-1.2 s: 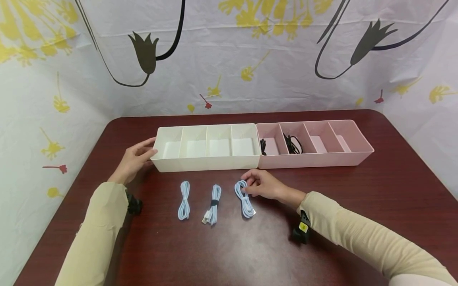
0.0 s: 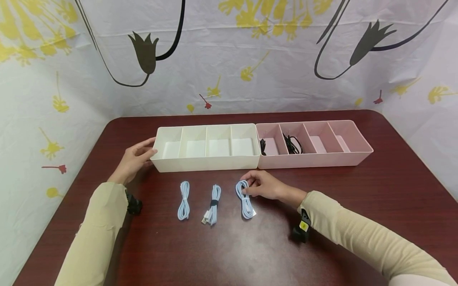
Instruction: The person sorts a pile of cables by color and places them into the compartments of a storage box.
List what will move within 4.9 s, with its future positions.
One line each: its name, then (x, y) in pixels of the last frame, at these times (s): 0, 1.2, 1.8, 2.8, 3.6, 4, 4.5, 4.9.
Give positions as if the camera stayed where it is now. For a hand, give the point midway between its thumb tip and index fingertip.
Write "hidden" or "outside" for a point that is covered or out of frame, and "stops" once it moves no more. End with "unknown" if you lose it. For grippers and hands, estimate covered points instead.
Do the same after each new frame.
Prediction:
light blue coiled cable: (245, 199) (247, 199) (248, 199) (252, 199) (251, 198) (251, 193) (251, 188) (249, 185)
right hand: (247, 188) (247, 186) (248, 185) (251, 185) (249, 184) (250, 180) (250, 176) (248, 171)

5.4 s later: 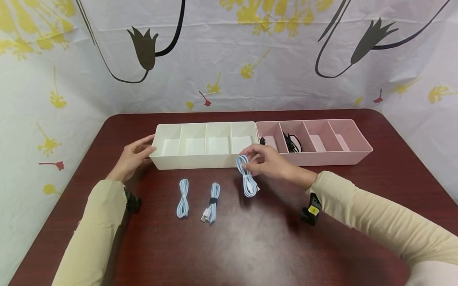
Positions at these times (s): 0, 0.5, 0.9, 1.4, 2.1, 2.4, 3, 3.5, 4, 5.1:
light blue coiled cable: (247, 176) (245, 166) (247, 163) (249, 156) (248, 146) (247, 141) (247, 138) (248, 134) (246, 132) (243, 137)
right hand: (247, 162) (246, 153) (248, 148) (250, 142) (249, 131) (249, 126) (250, 123) (251, 121) (249, 119) (244, 125)

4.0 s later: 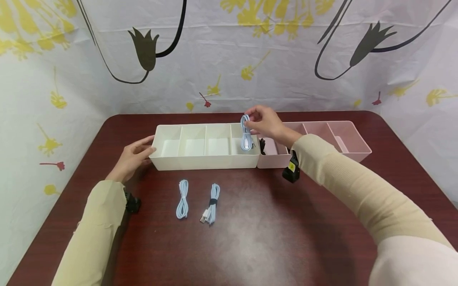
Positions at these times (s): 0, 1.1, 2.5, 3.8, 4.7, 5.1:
light blue coiled cable: (246, 133) (243, 138) (239, 142) stops
right hand: (249, 120) (244, 126) (241, 132) stops

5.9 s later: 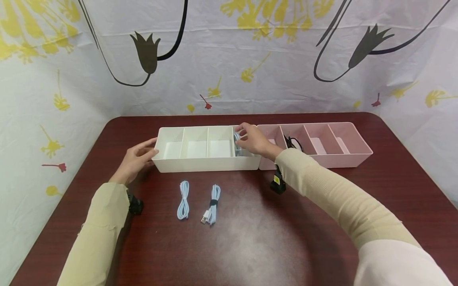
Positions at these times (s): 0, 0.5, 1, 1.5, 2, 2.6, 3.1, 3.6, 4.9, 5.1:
right hand: (240, 137) (242, 135) (244, 135) (242, 139) (236, 147) (233, 161) (229, 174) (226, 181) (220, 189) (220, 189)

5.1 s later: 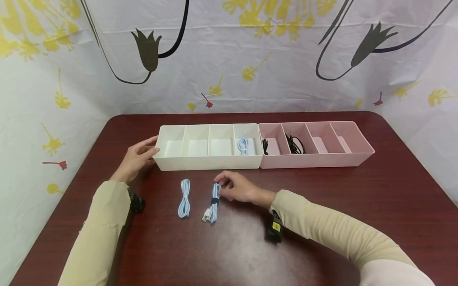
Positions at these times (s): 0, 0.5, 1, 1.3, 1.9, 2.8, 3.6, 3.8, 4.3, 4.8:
light blue cable with black strap: (214, 203) (214, 203) (214, 205) (214, 205) (217, 204) (220, 202) (220, 201) (221, 200) (222, 198) (225, 190)
right hand: (221, 188) (220, 187) (221, 188) (222, 188) (226, 187) (227, 185) (226, 183) (227, 183) (229, 181) (231, 173)

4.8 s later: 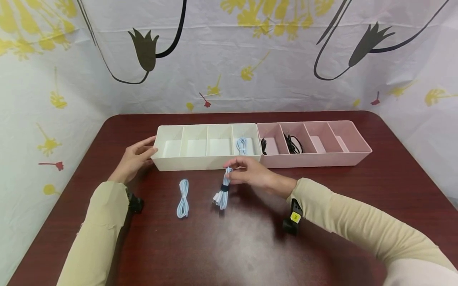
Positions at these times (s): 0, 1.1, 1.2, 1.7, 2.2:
light blue cable with black strap: (224, 190) (223, 161) (223, 159) (221, 149) (221, 141)
right hand: (229, 173) (226, 143) (226, 141) (223, 131) (222, 124)

